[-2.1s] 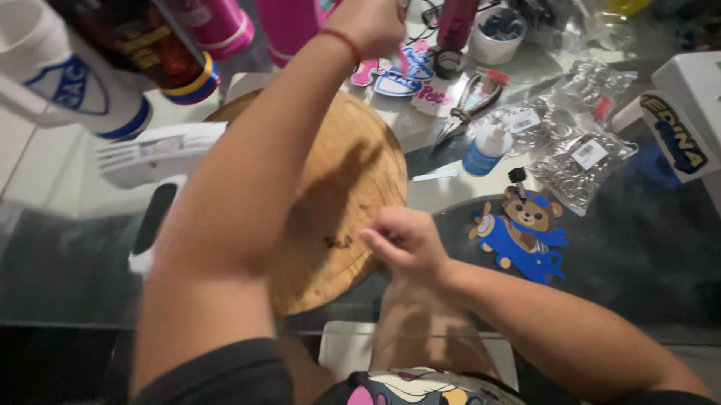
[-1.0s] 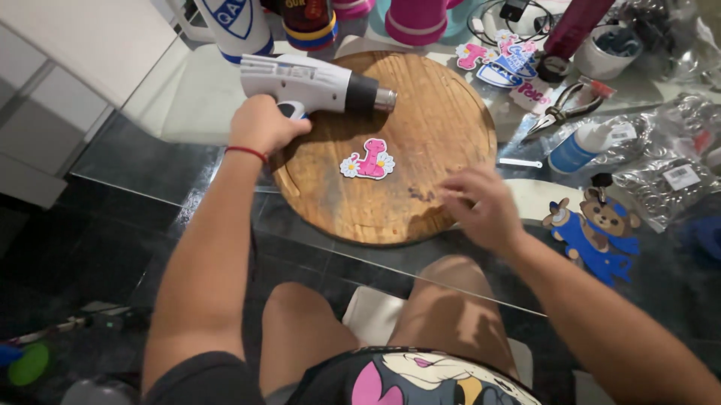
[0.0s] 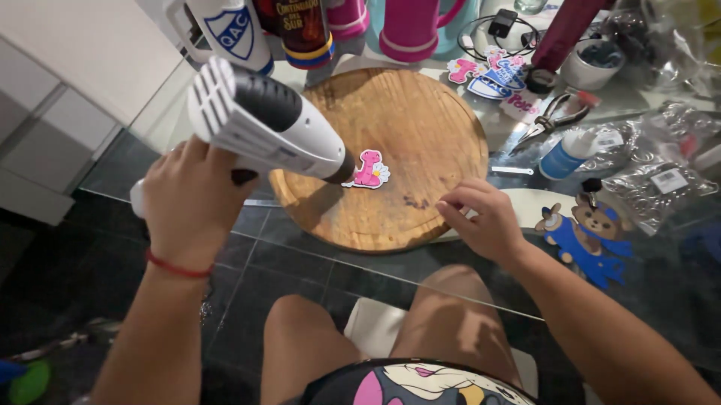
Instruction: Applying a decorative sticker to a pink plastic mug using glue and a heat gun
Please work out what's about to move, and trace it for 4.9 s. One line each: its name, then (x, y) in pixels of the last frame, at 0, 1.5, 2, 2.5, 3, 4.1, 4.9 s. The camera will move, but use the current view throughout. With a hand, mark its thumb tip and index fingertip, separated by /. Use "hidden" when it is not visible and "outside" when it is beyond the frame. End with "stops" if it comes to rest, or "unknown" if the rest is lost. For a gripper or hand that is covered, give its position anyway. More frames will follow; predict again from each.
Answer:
pink letter sticker with daisies and black back: (367, 171) (367, 171) (367, 171) (367, 171) (367, 171) (349, 180) (387, 175)
white heat gun: (265, 126) (307, 111) (323, 112) (290, 118) (315, 115) (204, 126) (198, 127)
left hand: (258, 172)/(230, 157) (275, 135)/(270, 136) (284, 144)/(278, 145) (267, 149)/(252, 149) (278, 145)/(275, 144) (221, 163)/(177, 154) (210, 166)/(171, 164)
right hand: (439, 203)/(445, 210) (442, 201)/(448, 209) (442, 200)/(448, 207) (442, 200)/(448, 209) (441, 201)/(448, 211) (350, 214)/(358, 177) (404, 171)/(419, 148)

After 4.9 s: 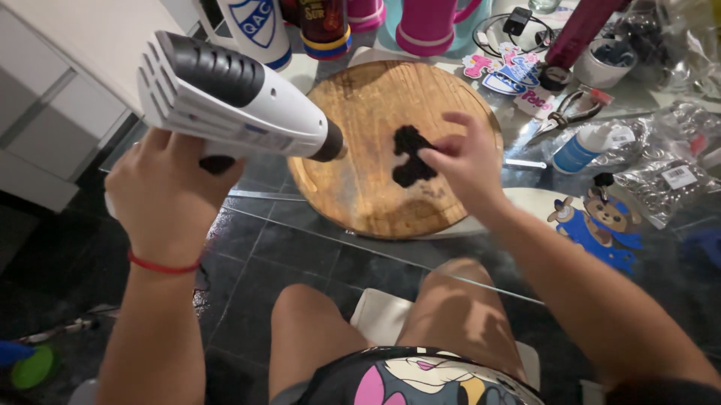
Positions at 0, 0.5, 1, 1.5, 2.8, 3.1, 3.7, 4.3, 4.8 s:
white heat gun: (234, 104) (326, 99) (392, 89) (404, 72) (407, 86) (379, 95) (374, 72) (373, 89) (357, 72)
left hand: (242, 143)/(206, 140) (302, 133)/(288, 128) (340, 123)/(334, 109) (367, 103)/(352, 84) (354, 120)/(353, 97) (328, 134)/(323, 121) (331, 100)/(330, 73) (338, 122)/(326, 113) (326, 114)/(313, 93)
right hand: (424, 157)/(440, 135) (485, 146)/(493, 135) (492, 140)/(497, 147) (493, 138)/(499, 147) (509, 130)/(511, 136) stops

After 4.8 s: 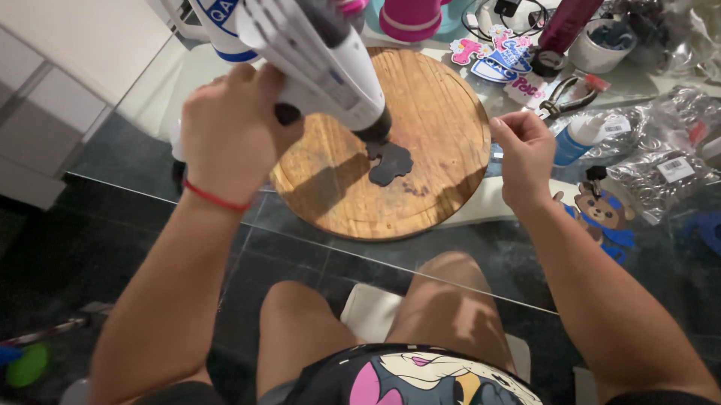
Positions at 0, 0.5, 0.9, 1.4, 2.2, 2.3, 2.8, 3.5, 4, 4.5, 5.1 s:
pink letter sticker with daisies and black back: (390, 162) (390, 162) (390, 162) (380, 215) (415, 177) (411, 179) (404, 167) (413, 166) (413, 155) (409, 163) (415, 169)
white heat gun: (315, 62) (315, 74) (310, 79) stops
left hand: (293, 107)/(278, 84) (321, 108)/(287, 106) (392, 183)/(374, 153) (368, 238)/(375, 227) (399, 190)/(396, 161) (395, 188)/(402, 172) (387, 167)/(392, 159) (407, 198)/(414, 173) (413, 186)/(409, 177) (420, 169)/(423, 157) (425, 175)/(428, 166)
right hand: (493, 121)/(498, 127) (489, 122)/(493, 122) (477, 126)/(482, 126) (470, 132)/(475, 131) (415, 176)/(419, 167) (407, 183)/(414, 168) (414, 161)/(421, 149) (642, 127)/(688, 107) (446, 179)/(443, 159) (425, 170)/(426, 161) (431, 167)/(431, 167)

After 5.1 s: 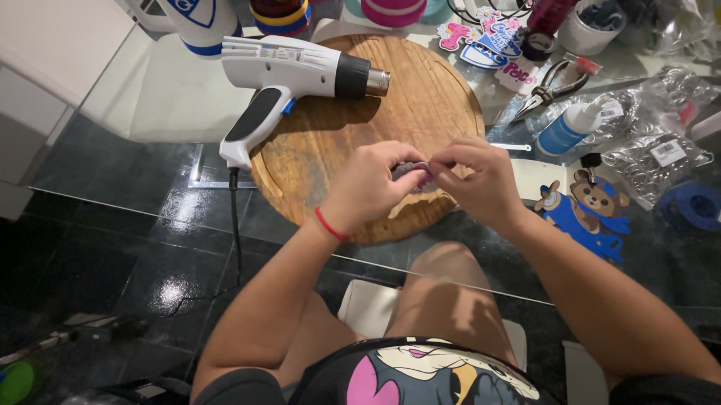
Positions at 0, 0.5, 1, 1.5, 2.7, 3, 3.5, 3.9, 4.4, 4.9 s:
pink letter sticker with daisies and black back: (413, 171) (417, 174) (421, 174) (405, 137) (402, 170) (404, 173) (385, 168) stops
glue bottle with blue label: (569, 127) (569, 127) (569, 127) (569, 127) (569, 127) (569, 127) (509, 120) (411, 126) (400, 134) (409, 132)
left hand: (423, 175)/(425, 166) (423, 177)/(427, 171) (433, 179)/(438, 177) (405, 163)/(423, 149) (417, 180)/(413, 140) (425, 190)/(413, 141) (366, 193)/(362, 171) (366, 194)/(362, 176) (365, 188)/(363, 177) (364, 187)/(363, 176)
right hand: (428, 166)/(429, 166) (436, 166)/(438, 171) (442, 163)/(444, 171) (542, 149)/(535, 152) (465, 175)/(476, 149) (564, 140)/(622, 123) (499, 135)/(504, 110) (408, 125)/(420, 124) (389, 138)/(411, 120) (400, 134)/(421, 120)

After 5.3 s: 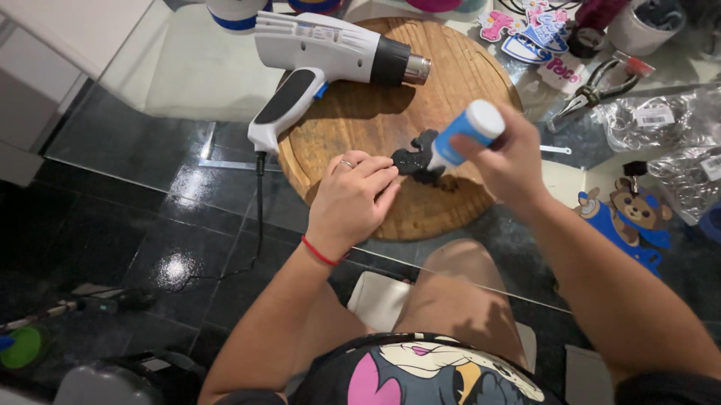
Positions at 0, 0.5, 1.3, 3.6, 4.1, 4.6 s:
pink letter sticker with daisies and black back: (419, 160) (420, 158) (418, 161) (419, 162) (395, 207) (394, 207)
glue bottle with blue label: (465, 134) (474, 111) (495, 113) (617, 130) stops
pink plastic mug with white stripe: (435, 4) (435, 4) hidden hidden (189, 162) (217, 183)
right hand: (451, 135)/(474, 123) (456, 116)/(483, 107) (484, 109)/(502, 104) (445, 124)/(447, 124) (424, 220)/(436, 214) (405, 233)/(414, 236)

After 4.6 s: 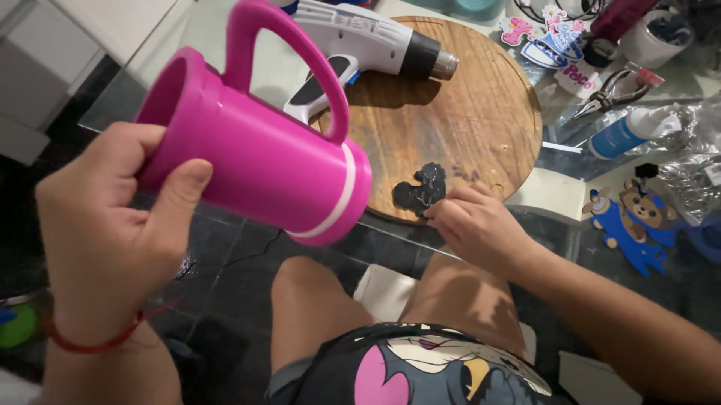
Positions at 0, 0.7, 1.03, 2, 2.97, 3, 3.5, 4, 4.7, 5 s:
pink letter sticker with daisies and black back: (420, 191) (554, 200) (536, 194) (481, 179) stops
pink plastic mug with white stripe: (257, 155) (378, 152) (474, 180) (491, 186) (484, 184) (484, 184) (479, 181) (476, 177) (484, 183) (483, 180)
left hand: (198, 161)/(185, 148) (313, 126)/(318, 126) (412, 144)/(415, 145) (424, 165)/(460, 151) (426, 164)/(455, 152) (425, 164)/(456, 152) (422, 163)/(456, 148) (484, 206)/(481, 142) (469, 169)/(482, 138) (464, 167)/(478, 145)
right hand: (430, 217)/(438, 220) (602, 183)/(647, 197) (587, 176)/(652, 143) (492, 150)/(521, 119) (499, 153)/(496, 128) (495, 163)/(494, 128) (471, 209)/(484, 131) (468, 212)/(490, 133) (470, 216)/(489, 129) (471, 218)/(490, 135)

